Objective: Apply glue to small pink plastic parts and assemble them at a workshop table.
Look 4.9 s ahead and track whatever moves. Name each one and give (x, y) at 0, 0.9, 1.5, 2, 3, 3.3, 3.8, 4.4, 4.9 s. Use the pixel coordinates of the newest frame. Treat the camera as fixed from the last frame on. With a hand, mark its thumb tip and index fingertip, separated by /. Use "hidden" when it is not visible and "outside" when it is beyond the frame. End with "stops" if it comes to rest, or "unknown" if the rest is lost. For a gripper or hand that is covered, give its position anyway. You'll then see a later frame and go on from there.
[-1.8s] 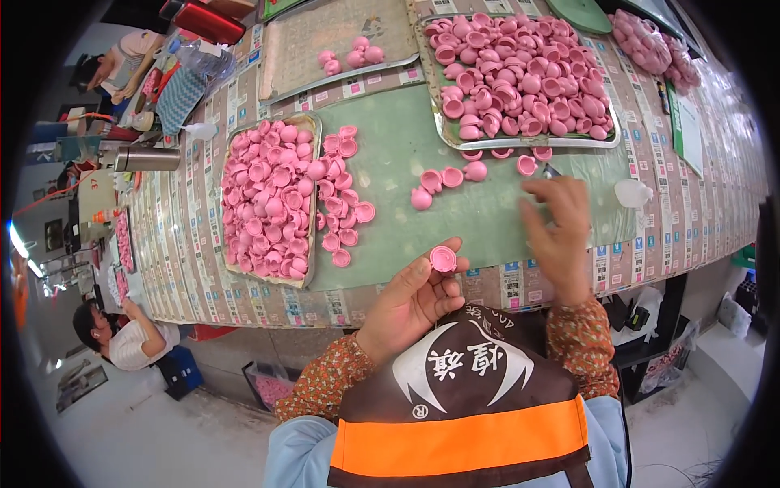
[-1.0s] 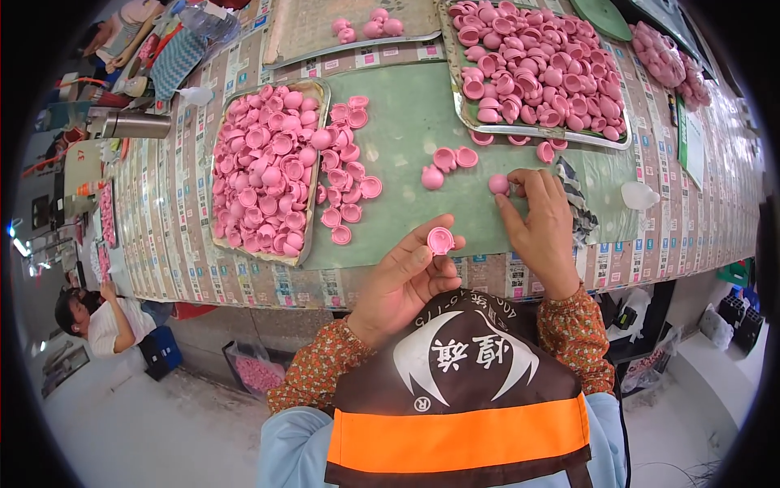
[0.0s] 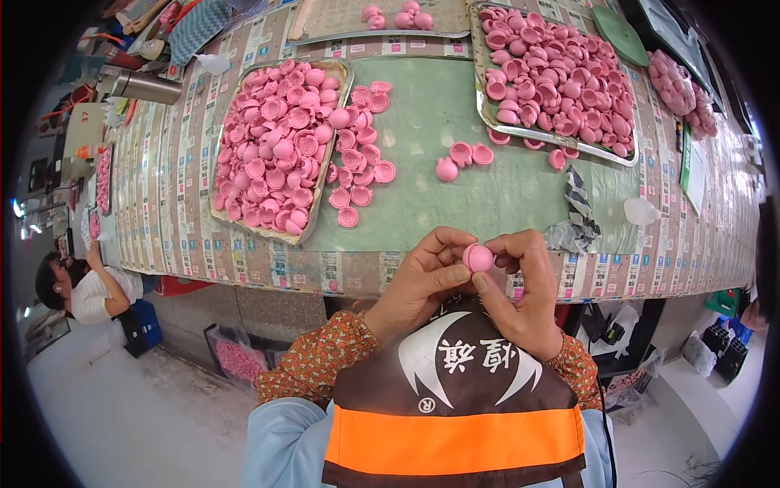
pink plastic half-shell: (469, 257) (474, 268) (464, 258) (463, 269) (463, 279) (462, 282) (463, 280) (463, 279) (457, 262)
pink plastic half-shell: (481, 257) (487, 268) (475, 258) (473, 270) (472, 281) (471, 284) (470, 282) (471, 281) (468, 263)
left hand: (466, 268)/(470, 240) (471, 282)/(469, 258) (463, 266)/(470, 240) (461, 285)/(458, 252) (465, 294)/(460, 264) stops
right hand: (481, 277)/(493, 251) (483, 288)/(493, 263) (473, 277)/(490, 243) (472, 282)/(479, 255) (472, 292)/(477, 265) (471, 297)/(477, 270) (475, 292)/(478, 277) (476, 292)/(478, 276) (466, 281)/(474, 251)

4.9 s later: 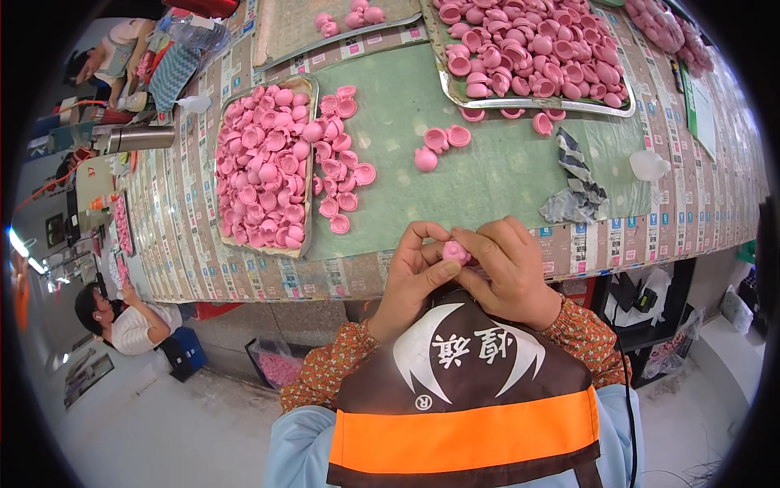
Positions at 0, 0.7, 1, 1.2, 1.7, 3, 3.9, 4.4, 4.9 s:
pink plastic half-shell: (450, 253) (450, 258) (449, 258) (449, 251) (449, 255) (452, 244) (415, 106) (468, 230) (467, 243)
pink plastic half-shell: (459, 253) (459, 259) (459, 259) (457, 251) (458, 255) (460, 246) (426, 110) (476, 232) (474, 245)
left hand: (453, 267)/(447, 243) (446, 265)/(447, 247) (445, 264)/(450, 245) (440, 254)/(451, 234) (454, 274)/(450, 238) (450, 252)/(461, 232) (425, 130)/(411, 90) (460, 248)/(459, 212) (459, 258)/(465, 229)
right hand: (464, 270)/(463, 239) (464, 270)/(466, 253) (461, 268)/(466, 251) (461, 264)/(464, 243) (468, 268)/(465, 243) (465, 260)/(463, 228) (567, 233)/(585, 207) (478, 252)/(487, 203) (472, 258)/(486, 227)

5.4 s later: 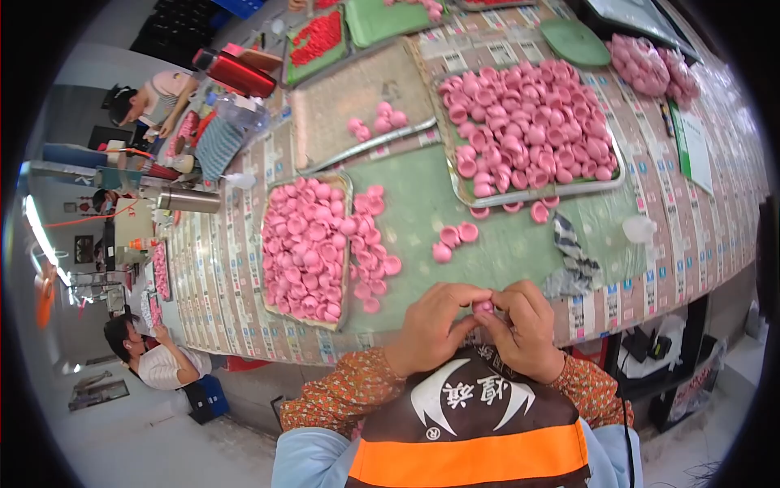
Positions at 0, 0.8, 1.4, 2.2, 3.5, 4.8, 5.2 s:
pink plastic half-shell: (480, 307) (341, 136) stops
pink plastic half-shell: (487, 307) (346, 135) stops
pink plastic half-shell: (391, 265) (391, 265) (391, 265) (397, 269) (484, 326) (470, 324) (470, 325)
translucent glue squeeze bottle: (637, 229) (637, 229) (639, 229) (644, 251) (511, 313) (516, 368) (513, 365)
left hand: (479, 319)/(483, 293) (343, 142)/(335, 128) (362, 225)/(363, 225) (398, 270)/(396, 260) (473, 329)/(489, 311) (451, 327)/(477, 305) (454, 329)/(478, 306)
right hand: (483, 315)/(494, 299) (650, 272)/(660, 259) (635, 238)/(654, 224) (644, 244)/(647, 229) (495, 319)/(508, 287) (506, 376)/(515, 354) (502, 373)/(512, 353)

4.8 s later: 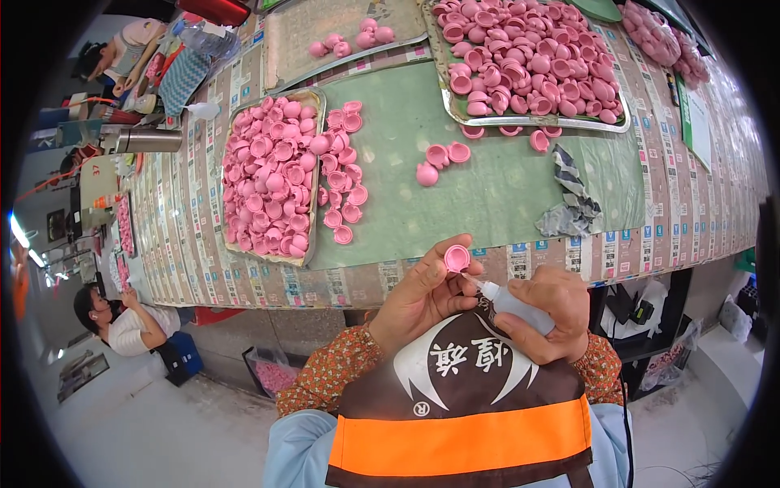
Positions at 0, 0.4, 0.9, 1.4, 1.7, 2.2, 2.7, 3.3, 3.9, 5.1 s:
pink plastic half-shell: (457, 257) (458, 259) (455, 262) (444, 258) (437, 239) (426, 219) (441, 218) (453, 222) (466, 229) (458, 251)
translucent glue squeeze bottle: (522, 309) (517, 306) (522, 298) (536, 273) (543, 267) (544, 259) (541, 243) (543, 252) (552, 263) (526, 292)
left hand: (436, 260)/(464, 238) (440, 262)/(465, 239) (441, 266)/(464, 244) (432, 258)/(450, 243) (426, 247)/(441, 219) (399, 230)/(427, 190) (411, 225)/(447, 195) (425, 223)/(458, 208) (437, 226)/(474, 225) (428, 241)/(468, 241)
right hand: (501, 320)/(516, 293) (497, 316)/(511, 292) (501, 313)/(520, 281) (522, 292)/(538, 250) (539, 289)/(546, 243) (539, 276)/(549, 231) (528, 258)/(541, 218) (543, 273)/(547, 228) (555, 281)/(557, 235) (512, 305)/(519, 273)

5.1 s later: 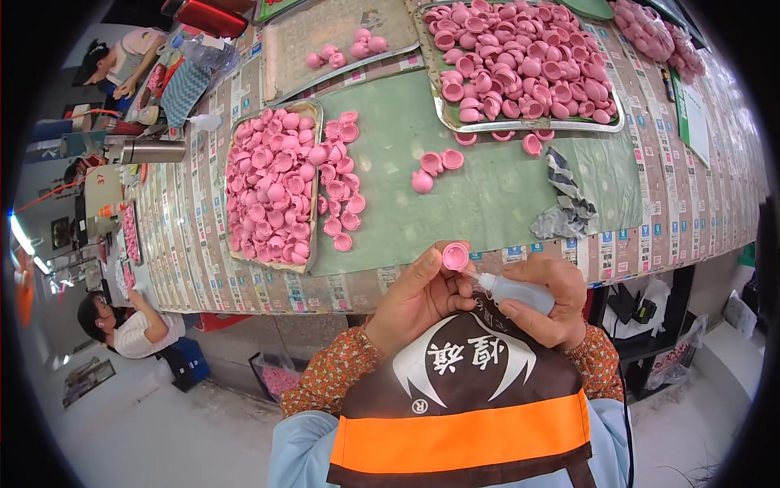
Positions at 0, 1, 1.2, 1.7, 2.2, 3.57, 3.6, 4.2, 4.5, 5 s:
pink plastic half-shell: (531, 144) (531, 144) (531, 144) (531, 144) (531, 144) (531, 144) (531, 144) (532, 145) (499, 219) (508, 207)
translucent glue squeeze bottle: (520, 295) (521, 297) (526, 296) (525, 299) (527, 300) (634, 189) stops
left hand: (425, 248)/(464, 247) (434, 251)/(468, 254) (432, 251)/(467, 256) (433, 250)/(467, 259) (435, 252)/(466, 259) (435, 259)/(461, 239) (435, 259)/(461, 239) (426, 252)/(453, 232) (421, 248)/(451, 230) (426, 254)/(450, 231)
right hand: (507, 309)/(512, 277) (507, 308)/(513, 280) (512, 309)/(518, 280) (511, 311)/(516, 285) (514, 313)/(519, 285) (644, 196)/(660, 187) (652, 204)/(671, 197) (536, 158)/(541, 149) (511, 214)/(519, 210) (519, 215)/(523, 200)

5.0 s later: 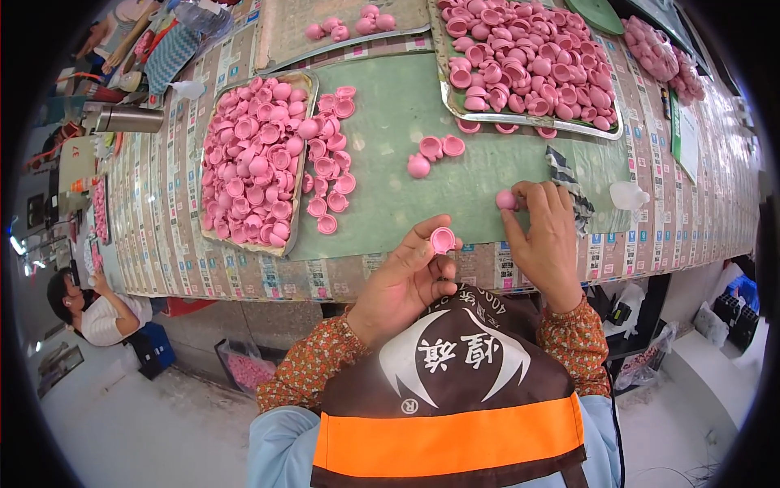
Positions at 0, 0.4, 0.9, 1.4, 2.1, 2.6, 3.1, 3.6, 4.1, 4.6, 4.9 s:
pink plastic half-shell: (442, 240) (449, 244) (460, 257) (462, 262) (462, 265) (461, 264) (464, 256) (455, 261) (455, 271) (455, 274) (452, 278)
pink plastic half-shell: (506, 200) (502, 209) (468, 258) (468, 261) (469, 264) (468, 263) (469, 256) (467, 259) (467, 271) (466, 274) (463, 279)
left hand: (420, 242)/(444, 219) (434, 252)/(451, 224) (457, 268)/(462, 239) (459, 274)/(459, 246) (459, 278)/(456, 252) (458, 278)/(455, 254) (461, 270)/(467, 246) (451, 273)/(455, 242) (454, 283)/(452, 256) (454, 284)/(451, 259) (453, 287)/(447, 263)
right hand: (515, 209)/(521, 195) (509, 215)/(518, 201) (471, 276)/(483, 251) (472, 281)/(482, 251) (475, 278)/(482, 253) (473, 279)/(480, 253) (473, 276)/(480, 250) (461, 275)/(469, 241) (461, 287)/(467, 260) (461, 287)/(464, 257) (460, 291)/(464, 268)

